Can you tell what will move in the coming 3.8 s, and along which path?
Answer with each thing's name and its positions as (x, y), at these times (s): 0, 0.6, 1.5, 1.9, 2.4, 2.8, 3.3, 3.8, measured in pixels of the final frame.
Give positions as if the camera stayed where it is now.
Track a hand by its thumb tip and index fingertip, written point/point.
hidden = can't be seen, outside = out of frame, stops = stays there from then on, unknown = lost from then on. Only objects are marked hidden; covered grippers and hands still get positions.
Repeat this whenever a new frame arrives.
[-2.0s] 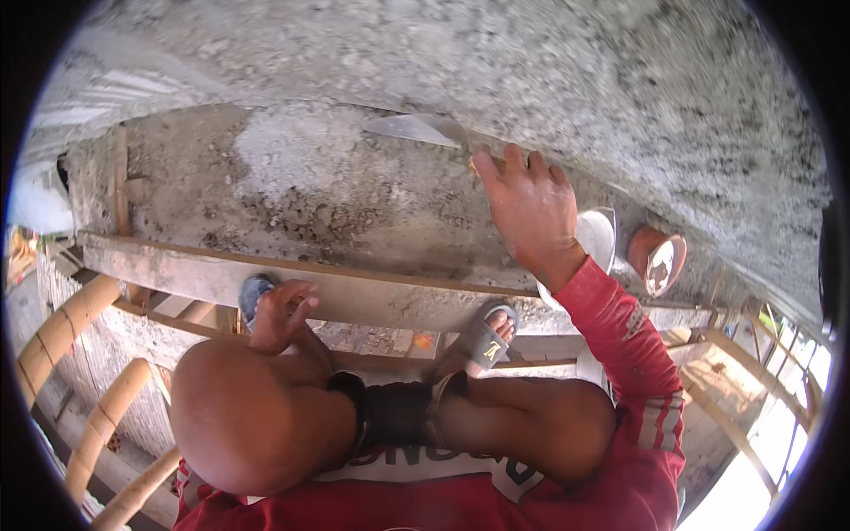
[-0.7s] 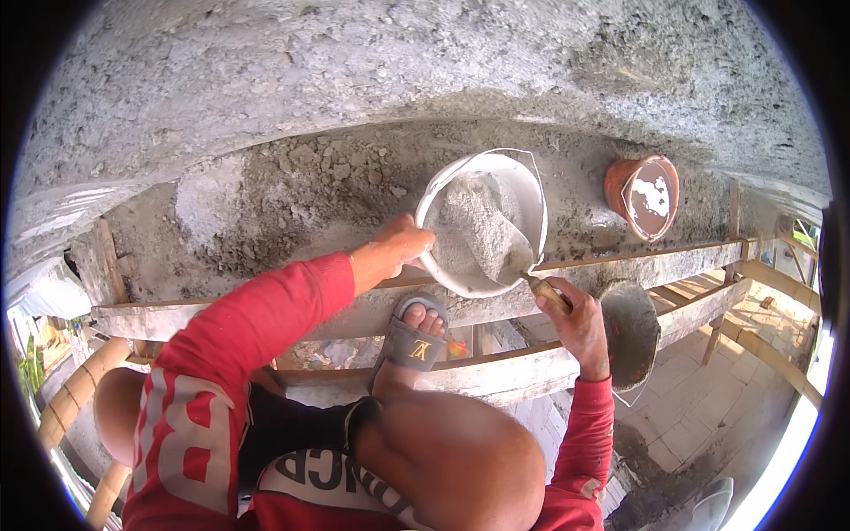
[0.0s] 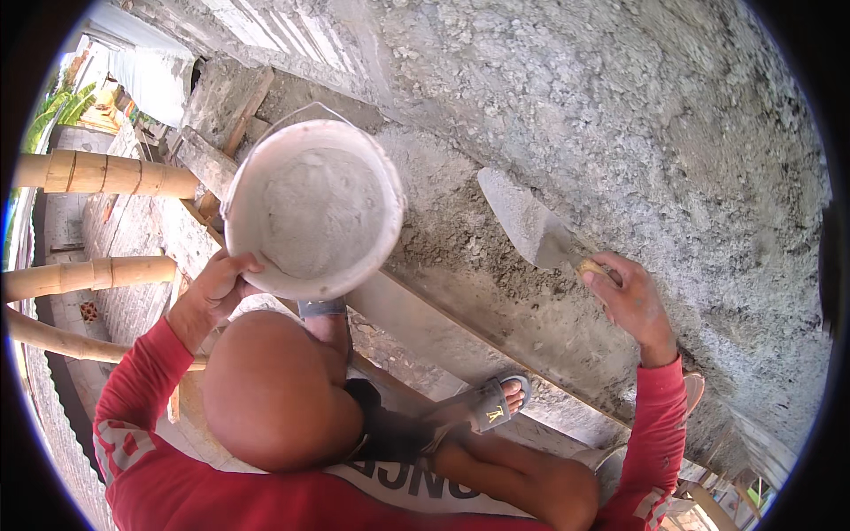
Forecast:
metal trowel with wooden handle: (547, 240) (521, 231) (566, 286) (551, 273) (476, 236) (498, 181) (518, 222) (488, 226)
white bucket of cement powder: (315, 210) (208, 204) (180, 229) (167, 245) (166, 249) (167, 231) stops
left hand: (259, 261)/(271, 253) (211, 265)/(216, 263) (191, 278)/(202, 273) (172, 284)/(182, 281) (143, 278)/(165, 297) (237, 261)/(242, 261) (349, 247)/(342, 222) (364, 264)/(359, 229)
right hand: (584, 272)/(587, 259) (551, 256)/(556, 238) (587, 331)/(599, 314) (574, 312)/(583, 311) (478, 251)/(490, 247) (514, 234)/(523, 213) (525, 260)/(537, 246) (490, 247)/(502, 237)

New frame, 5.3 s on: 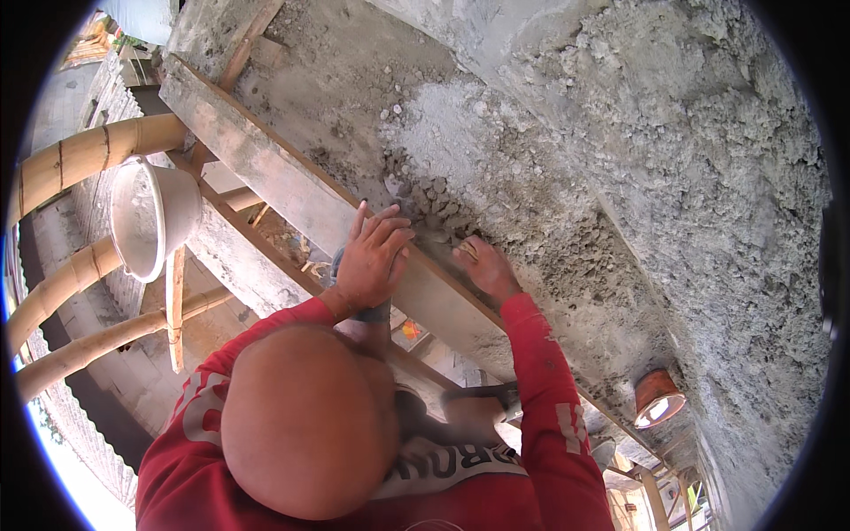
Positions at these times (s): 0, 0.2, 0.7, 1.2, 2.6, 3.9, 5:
metal trowel with wooden handle: (436, 231) (455, 221) (513, 209) (411, 230) (481, 185) (564, 205) (460, 225)
left hand: (400, 253)/(409, 235) (399, 255)/(410, 236) (401, 254)/(410, 237) (396, 260)/(404, 245) (394, 266)/(400, 247) (389, 203)/(388, 173) (423, 119)/(422, 121)
right hand: (456, 252)/(465, 242) (470, 235)/(467, 249) (534, 234)/(528, 256) (423, 248)/(432, 250) (498, 257)/(514, 236) (557, 260)/(571, 246) (478, 273)/(480, 257)

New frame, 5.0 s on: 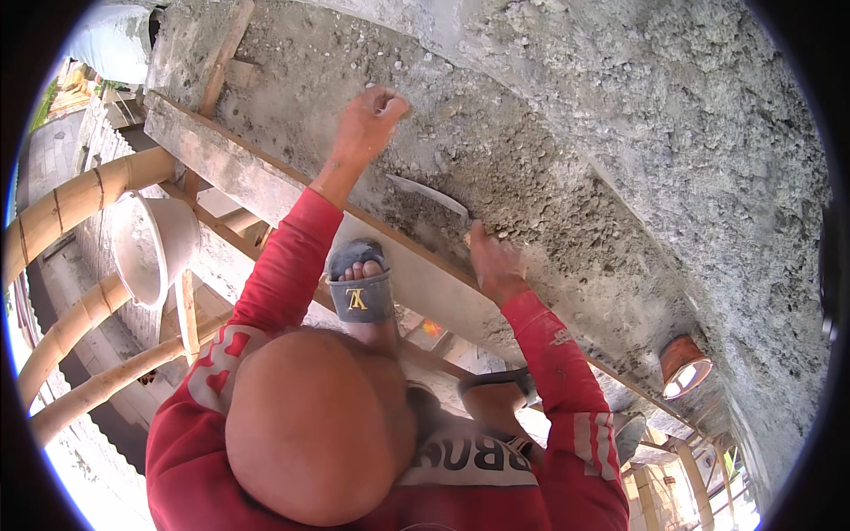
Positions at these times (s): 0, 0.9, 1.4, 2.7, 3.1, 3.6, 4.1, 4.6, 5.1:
metal trowel with wooden handle: (456, 208) (594, 204) (620, 282) (531, 172) (538, 188) (605, 227) (599, 216) (569, 203) (550, 171)
left hand: (399, 107)/(399, 110) (463, 137)/(457, 100) (316, 134)/(295, 104) (432, 173)/(420, 134) (454, 153)/(447, 111) (438, 200)/(438, 159) (440, 197)/(439, 163) (437, 194)/(436, 161) (456, 209)/(454, 175)
right hand: (481, 254)/(480, 237) (589, 250)/(595, 234) (611, 323)/(622, 308) (543, 233)/(550, 215) (549, 250)/(558, 237) (590, 263)/(599, 254) (591, 265)/(599, 251) (573, 263)/(583, 245) (552, 229)/(561, 203)

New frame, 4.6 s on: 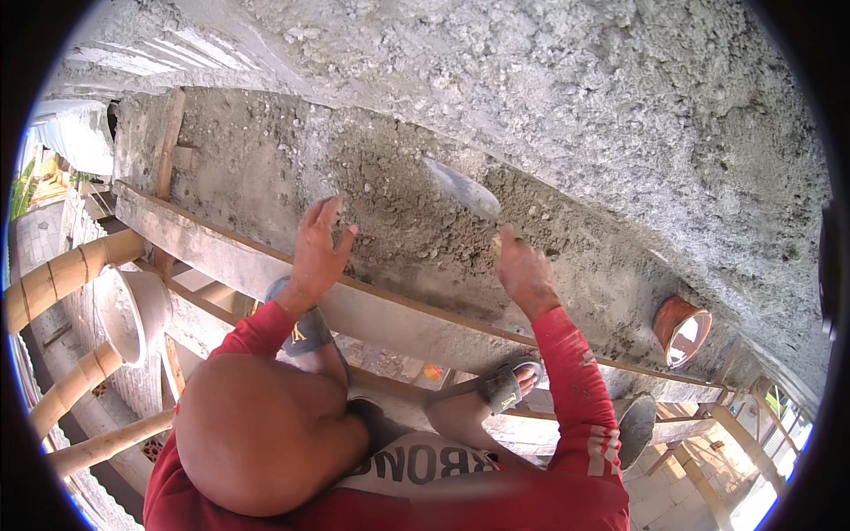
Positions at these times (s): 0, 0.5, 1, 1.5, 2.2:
metal trowel with wooden handle: (482, 203) (467, 182) (484, 181) (508, 179) (446, 163)
left hand: (345, 228)/(337, 199) (372, 240)/(363, 209) (391, 212)/(377, 173) (332, 246)/(319, 215) (321, 258)/(303, 224)
right hand: (505, 259)/(509, 239) (485, 236)/(488, 209) (479, 226)/(486, 195) (519, 245)/(536, 217) (448, 208)/(473, 193)

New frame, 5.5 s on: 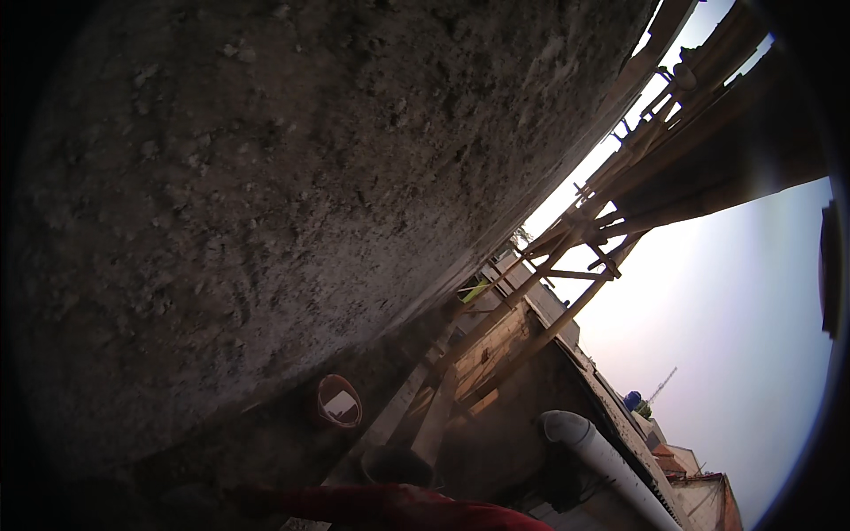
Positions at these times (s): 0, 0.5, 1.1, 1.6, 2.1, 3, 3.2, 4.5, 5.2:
orange bucket of water: (337, 402) (337, 402) (337, 402) (337, 402) (337, 402) (337, 402) (335, 403) (301, 431) (284, 434)
right hand: (239, 505)/(226, 492) (240, 511)/(225, 496) (252, 498)/(240, 486) (327, 530)/(336, 529) (331, 527)/(341, 520) (335, 441)/(343, 432) (318, 409)/(325, 409) (331, 391)/(336, 400) (317, 391)/(315, 388)

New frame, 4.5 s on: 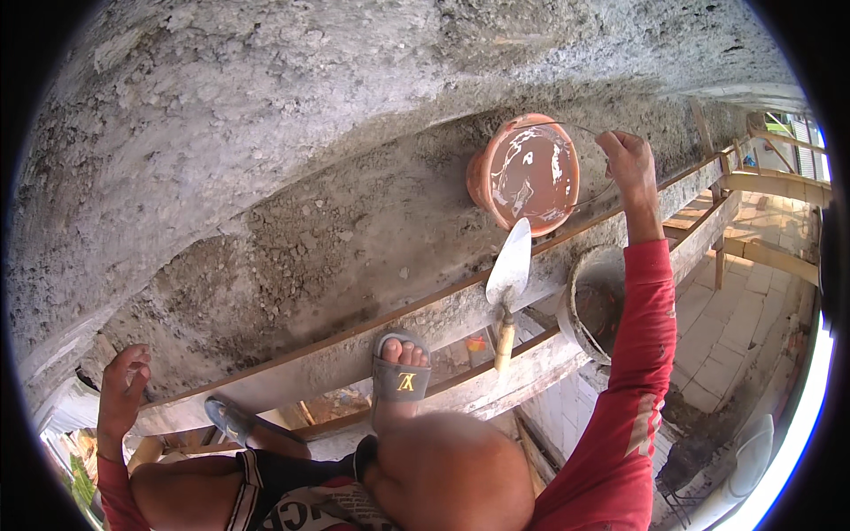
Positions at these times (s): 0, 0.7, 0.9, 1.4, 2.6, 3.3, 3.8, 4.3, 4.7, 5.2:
orange bucket of water: (526, 175) (493, 174) stops
small plastic cup with yellow label: hidden hidden hidden hidden (453, 176) (458, 170) (461, 167) (486, 163) (288, 228) (509, 148)
left hand: (145, 372)/(144, 350) (393, 281)/(395, 260) (398, 290)/(399, 271) (328, 299)/(330, 280) (387, 201)/(402, 172) (289, 190)/(288, 147) (294, 253)/(299, 229) (323, 289)/(324, 262) (400, 354)/(397, 344) (374, 317)/(374, 302)
right hand: (600, 135)/(602, 152) (576, 125)/(576, 118) (523, 152)/(524, 130) (473, 190)/(476, 180) (457, 197)/(489, 161) (464, 194)/(456, 180) (467, 179)/(462, 153) (497, 162)/(496, 151) (292, 241)/(314, 205) (497, 155)/(529, 139)

